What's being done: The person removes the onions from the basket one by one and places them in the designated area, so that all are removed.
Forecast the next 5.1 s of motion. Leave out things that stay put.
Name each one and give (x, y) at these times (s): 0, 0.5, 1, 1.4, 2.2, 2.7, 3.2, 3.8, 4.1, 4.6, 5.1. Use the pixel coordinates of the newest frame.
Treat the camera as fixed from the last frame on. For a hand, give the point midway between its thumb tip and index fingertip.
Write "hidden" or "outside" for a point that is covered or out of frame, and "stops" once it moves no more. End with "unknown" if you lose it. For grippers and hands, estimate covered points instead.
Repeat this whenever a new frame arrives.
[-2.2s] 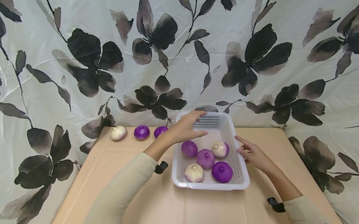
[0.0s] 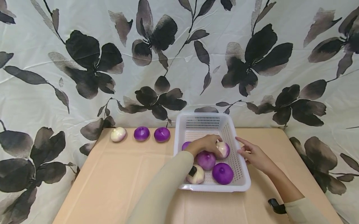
cream onion with purple side: (221, 150) (221, 146) (218, 140) (214, 135) (188, 132) (170, 138) (157, 145) (156, 149) stops
left hand: (222, 150) (222, 146) (220, 138) (216, 134) (188, 131) (171, 136) (157, 144) (156, 147) stops

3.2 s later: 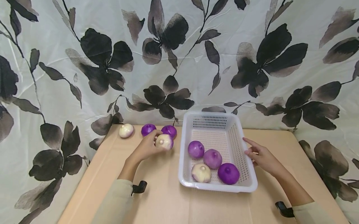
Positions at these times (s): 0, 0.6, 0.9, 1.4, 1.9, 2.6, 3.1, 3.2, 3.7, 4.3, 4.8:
left hand: (163, 142) (163, 146) (163, 147) (163, 147) (164, 147) (164, 138) (179, 133) (183, 133) (198, 136) (203, 145) (202, 150)

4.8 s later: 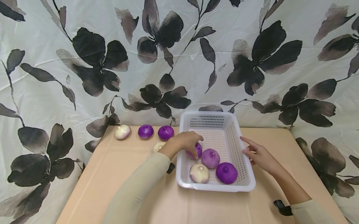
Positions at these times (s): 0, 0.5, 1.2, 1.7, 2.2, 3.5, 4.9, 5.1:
small violet onion: (194, 150) (194, 150) (195, 148) (197, 143) (192, 137) (153, 140) (140, 147) (141, 147)
left hand: (199, 150) (196, 153) (198, 149) (199, 143) (196, 137) (155, 139) (139, 145) (139, 145)

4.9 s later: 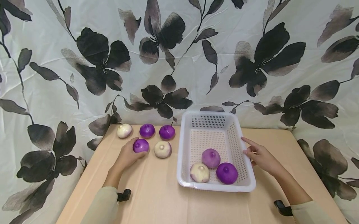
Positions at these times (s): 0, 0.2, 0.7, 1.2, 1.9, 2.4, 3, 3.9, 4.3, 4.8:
left hand: (140, 145) (140, 145) (140, 145) (141, 139) (173, 130) (202, 133) (217, 141) (214, 159) stops

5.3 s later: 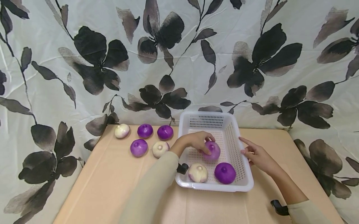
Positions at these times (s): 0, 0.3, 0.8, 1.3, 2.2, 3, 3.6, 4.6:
light mauve onion: (211, 151) (211, 146) (207, 138) (190, 135) (158, 136) (119, 140) (114, 146) (115, 147)
left hand: (212, 149) (212, 144) (207, 136) (191, 132) (157, 134) (115, 137) (109, 144) (109, 146)

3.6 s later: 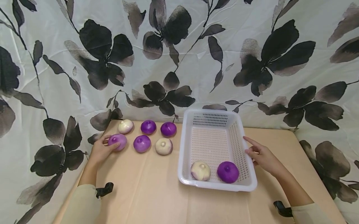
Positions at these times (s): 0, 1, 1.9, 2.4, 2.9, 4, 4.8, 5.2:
left hand: (112, 139) (112, 141) (112, 140) (110, 134) (125, 126) (215, 140) (232, 164) (230, 169)

